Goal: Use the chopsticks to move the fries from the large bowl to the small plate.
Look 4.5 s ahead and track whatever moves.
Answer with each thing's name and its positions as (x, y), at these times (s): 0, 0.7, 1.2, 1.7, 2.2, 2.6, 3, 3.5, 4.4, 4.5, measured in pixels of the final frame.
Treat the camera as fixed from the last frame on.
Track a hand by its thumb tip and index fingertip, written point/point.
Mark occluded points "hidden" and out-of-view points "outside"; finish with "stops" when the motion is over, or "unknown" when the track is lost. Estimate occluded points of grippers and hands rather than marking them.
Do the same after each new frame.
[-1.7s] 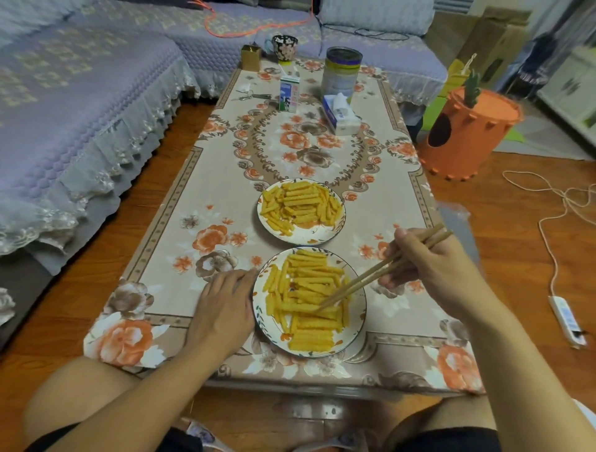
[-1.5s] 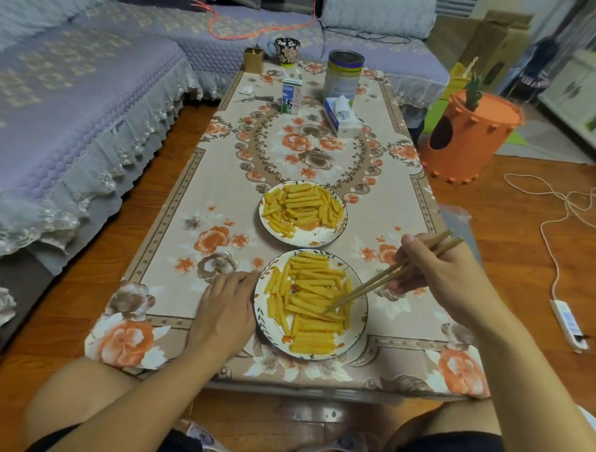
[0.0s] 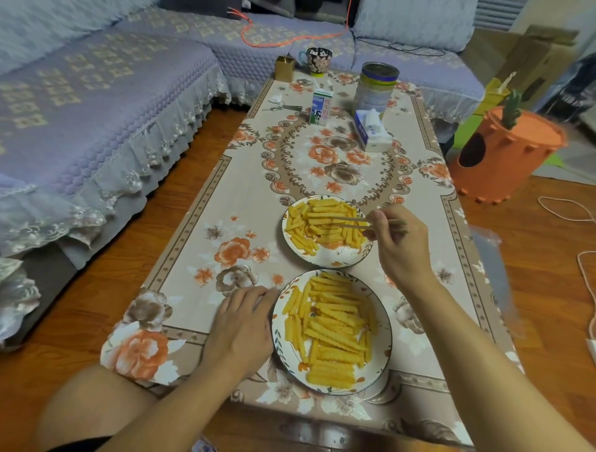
pair of wooden chopsticks: (368, 223) (422, 325) (404, 232) (375, 218) (425, 320) (457, 345) (433, 341) (446, 342) (405, 238) (385, 229)
crinkle-cut fry: hidden hidden hidden hidden (334, 348) (346, 362) (331, 354) hidden hidden hidden
right hand: (377, 205)/(367, 215) (431, 286)/(417, 311) (424, 208)/(404, 222) (386, 200)/(375, 210) (460, 274)/(437, 303) (482, 303)/(463, 329) (451, 303)/(432, 325) (463, 299)/(445, 323) (425, 215)/(407, 227) (400, 206)/(386, 217)

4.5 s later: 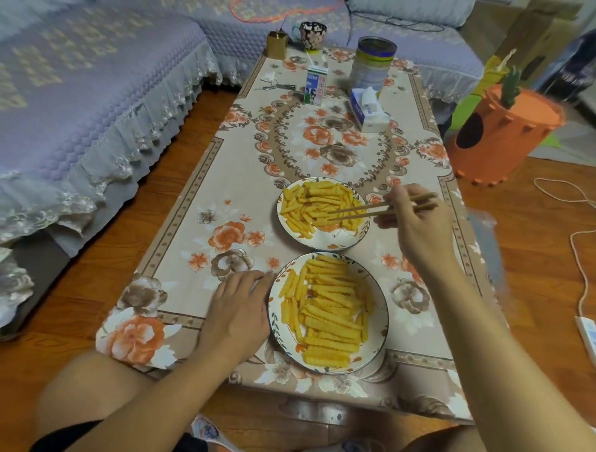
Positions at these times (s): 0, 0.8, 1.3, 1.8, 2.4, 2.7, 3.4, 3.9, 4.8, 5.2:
pair of wooden chopsticks: (382, 209) (372, 183) (405, 211) (421, 310) (405, 305) (429, 243) (369, 162) (383, 278) (373, 193) (369, 187)
crinkle-cut fry: hidden (325, 188) (327, 249) (334, 350) hidden hidden hidden hidden hidden hidden
crinkle-cut fry: hidden hidden hidden hidden hidden hidden (320, 184) (292, 315) (292, 337) (292, 337)
right hand: (398, 184)/(383, 196) (382, 162)/(373, 175) (434, 165)/(411, 196) (439, 260)/(426, 293) (417, 259)/(407, 290) (444, 205)/(425, 231) (385, 131)/(369, 155) (425, 231)/(395, 263) (391, 171)/(374, 184) (385, 160)/(372, 178)

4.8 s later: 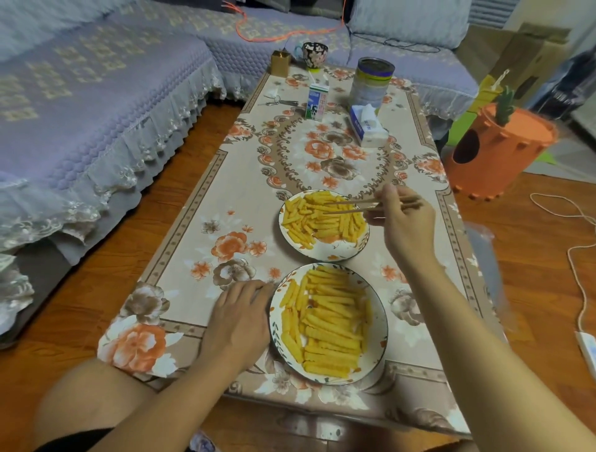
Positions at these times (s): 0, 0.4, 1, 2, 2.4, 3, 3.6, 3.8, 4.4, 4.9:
pair of wooden chopsticks: (372, 206) (369, 200) (378, 199) (390, 233) (376, 284) (371, 262) (365, 226) (365, 223) (369, 261) (363, 260)
crinkle-cut fry: hidden hidden (326, 217) (314, 253) (302, 289) (301, 294) hidden hidden hidden hidden
crinkle-cut fry: hidden hidden hidden hidden hidden hidden (331, 245) (320, 241) (299, 292) hidden
right hand: (390, 184)/(373, 197) (384, 174)/(372, 192) (394, 169)/(379, 191) (424, 193)/(396, 220) (403, 251)/(377, 276) (396, 226)/(374, 251) (377, 194)/(368, 212) (377, 192)/(367, 211) (397, 222)/(377, 250) (381, 227)/(364, 248)

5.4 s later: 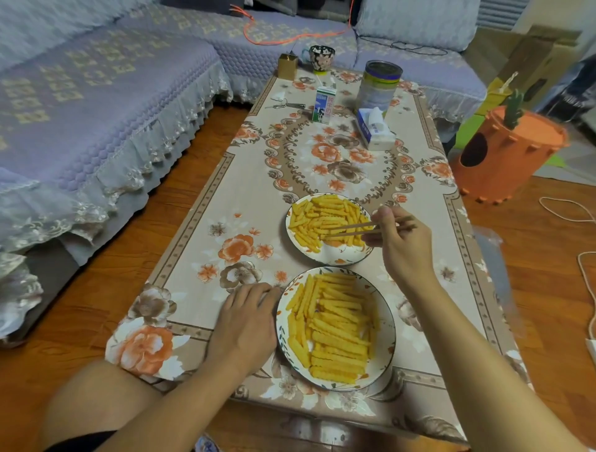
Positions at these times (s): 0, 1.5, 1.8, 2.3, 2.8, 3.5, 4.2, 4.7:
pair of wooden chopsticks: (370, 228) (364, 276) (366, 271) (389, 230) (406, 256) (428, 311) (411, 276) (391, 233)
right hand: (385, 206)/(371, 219) (384, 244)/(365, 269) (385, 239)/(364, 262) (414, 201)/(388, 222) (444, 218)/(411, 245) (456, 280)/(422, 299) (432, 244)/(403, 268) (406, 204)/(385, 227)

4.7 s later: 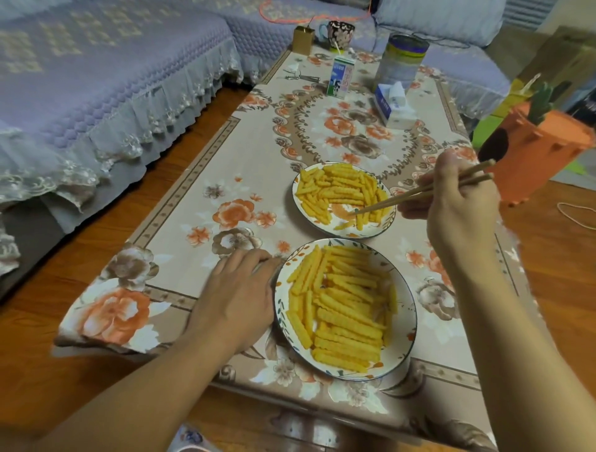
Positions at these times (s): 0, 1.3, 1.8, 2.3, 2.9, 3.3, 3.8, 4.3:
pair of wooden chopsticks: (424, 191) (527, 286) (506, 293) (525, 288) (440, 193) (444, 192) (571, 276) (543, 311)
crinkle-cut fry: (359, 219) (406, 335) (399, 342) hidden hidden hidden hidden hidden
crinkle-cut fry: hidden hidden hidden hidden hidden (378, 213) (421, 280) (409, 314)
right hand: (447, 153)/(417, 183) (557, 222)/(520, 269) (523, 230)/(493, 276) (558, 222)/(518, 265) (466, 156)/(437, 184) (477, 151)/(442, 185) outside/(574, 257) outside/(544, 292)

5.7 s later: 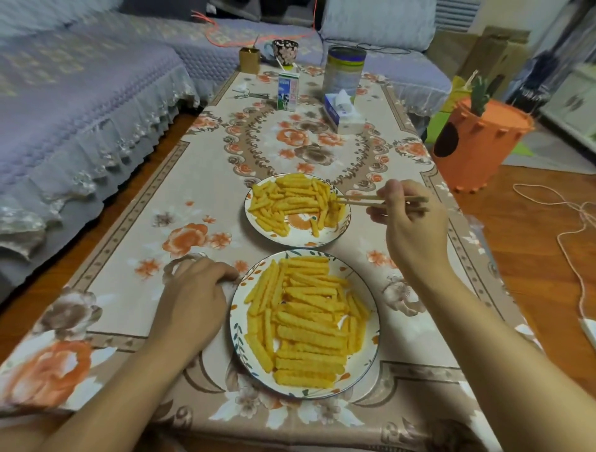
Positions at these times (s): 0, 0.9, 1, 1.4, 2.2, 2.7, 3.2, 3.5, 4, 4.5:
pair of wooden chopsticks: (382, 201) (339, 282) (330, 288) (407, 221) (387, 209) (393, 205) (371, 261) (366, 274) (399, 214) (379, 215)
crinkle-cut fry: hidden (245, 308) (243, 318) (246, 322) (246, 322) (246, 322) hidden hidden hidden hidden
crinkle-cut fry: hidden hidden hidden hidden hidden (324, 213) (254, 295) (261, 326) hidden hidden
left hand: (209, 286)/(234, 273) (200, 271)/(228, 258) (199, 273)/(227, 260) (209, 276)/(236, 265) (213, 272)/(240, 262) (213, 272)/(240, 261) (211, 274)/(239, 262) (211, 271)/(238, 262) (217, 271)/(243, 263) (216, 270)/(243, 262)
right hand: (395, 175)/(378, 189) (379, 233)/(342, 272) (362, 240)/(331, 278) (438, 193)/(406, 212) (404, 185)/(387, 203) (417, 174)/(393, 193) (431, 209)/(392, 244) (407, 212)/(377, 252) (423, 185)/(401, 204) (400, 185)/(382, 205)

